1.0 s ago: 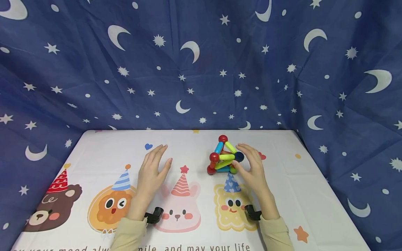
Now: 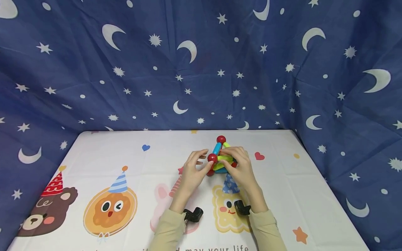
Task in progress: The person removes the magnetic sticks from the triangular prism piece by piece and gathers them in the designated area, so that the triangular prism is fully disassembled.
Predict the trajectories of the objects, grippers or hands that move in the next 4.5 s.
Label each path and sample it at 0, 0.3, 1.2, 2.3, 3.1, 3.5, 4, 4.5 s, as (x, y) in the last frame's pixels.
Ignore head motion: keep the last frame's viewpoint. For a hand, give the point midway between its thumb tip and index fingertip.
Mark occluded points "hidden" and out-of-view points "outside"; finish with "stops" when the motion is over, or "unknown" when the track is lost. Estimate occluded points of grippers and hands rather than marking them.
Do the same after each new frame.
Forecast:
red magnetic ball: (212, 158) (212, 159) (212, 159) (212, 158) (205, 156) (198, 153) (179, 150) (174, 143)
left hand: (210, 156) (215, 157) (215, 157) (215, 157) (207, 154) (199, 152) (180, 150) (175, 143)
right hand: (220, 157) (218, 158) (217, 159) (217, 159) (217, 158) (220, 158) (226, 157) (229, 157)

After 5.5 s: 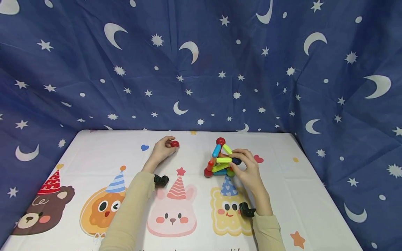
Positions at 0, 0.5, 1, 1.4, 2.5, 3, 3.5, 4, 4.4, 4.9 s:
short yellow magnetic stick: (224, 160) (224, 160) (224, 160) (224, 160) (225, 160) (227, 160) (227, 163) (227, 163) (225, 164) (210, 162)
left hand: (176, 143) (171, 143) (175, 146) (189, 149) (224, 160) (228, 160) (230, 162) (231, 162) (228, 162) (213, 161)

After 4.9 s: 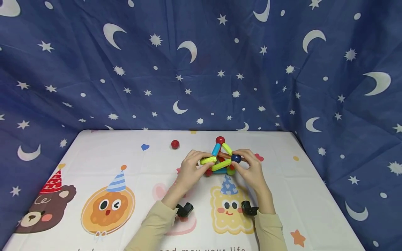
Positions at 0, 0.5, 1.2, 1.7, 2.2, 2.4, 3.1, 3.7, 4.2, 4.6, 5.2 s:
short yellow magnetic stick: (209, 160) (187, 157) (172, 153) stops
left hand: (212, 160) (192, 158) (176, 153) (175, 154) (174, 154) (174, 155) (174, 149) (190, 154) (208, 164) stops

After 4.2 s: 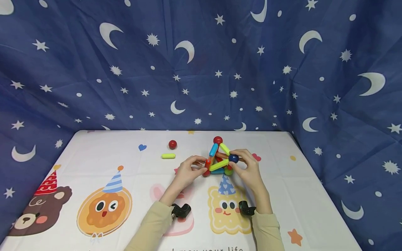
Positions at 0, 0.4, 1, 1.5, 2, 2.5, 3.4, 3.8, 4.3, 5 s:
short red magnetic stick: (208, 164) (208, 163) (205, 163) (203, 162) (202, 162) (196, 158) (177, 162) (169, 164) stops
left hand: (206, 164) (208, 165) (206, 163) (205, 163) (204, 163) (198, 159) (179, 163) (170, 164) (168, 163) (167, 161)

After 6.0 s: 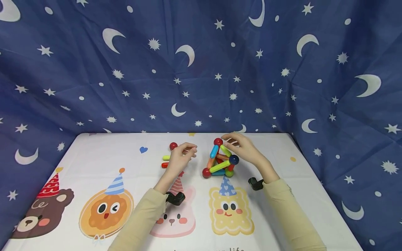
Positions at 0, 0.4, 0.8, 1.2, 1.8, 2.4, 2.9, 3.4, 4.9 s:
short blue magnetic stick: (214, 151) (214, 151) (215, 149) (214, 149) (206, 154) (183, 165) (170, 169) (169, 171) hidden
left hand: (196, 148) (208, 148) (215, 148) (216, 149) (208, 154) (187, 165) (174, 170) (171, 172) (186, 164)
right hand: (222, 142) (217, 140) (214, 141) (214, 141) (215, 141) (225, 144) (233, 155) (233, 158) (233, 158)

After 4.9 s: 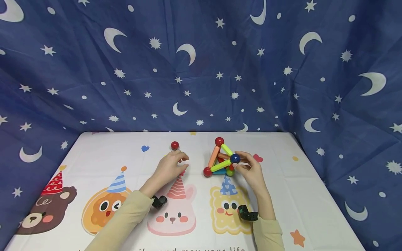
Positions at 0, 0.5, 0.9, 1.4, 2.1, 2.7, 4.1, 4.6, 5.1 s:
red magnetic ball: (219, 142) (219, 142) (219, 142) (219, 141) (219, 141) (219, 141) (211, 135) (190, 138) (169, 139)
left hand: (187, 163) (204, 148) (214, 141) (221, 141) (221, 141) (220, 140) (210, 133) (191, 136) (170, 138)
right hand: (234, 158) (232, 154) (227, 148) stops

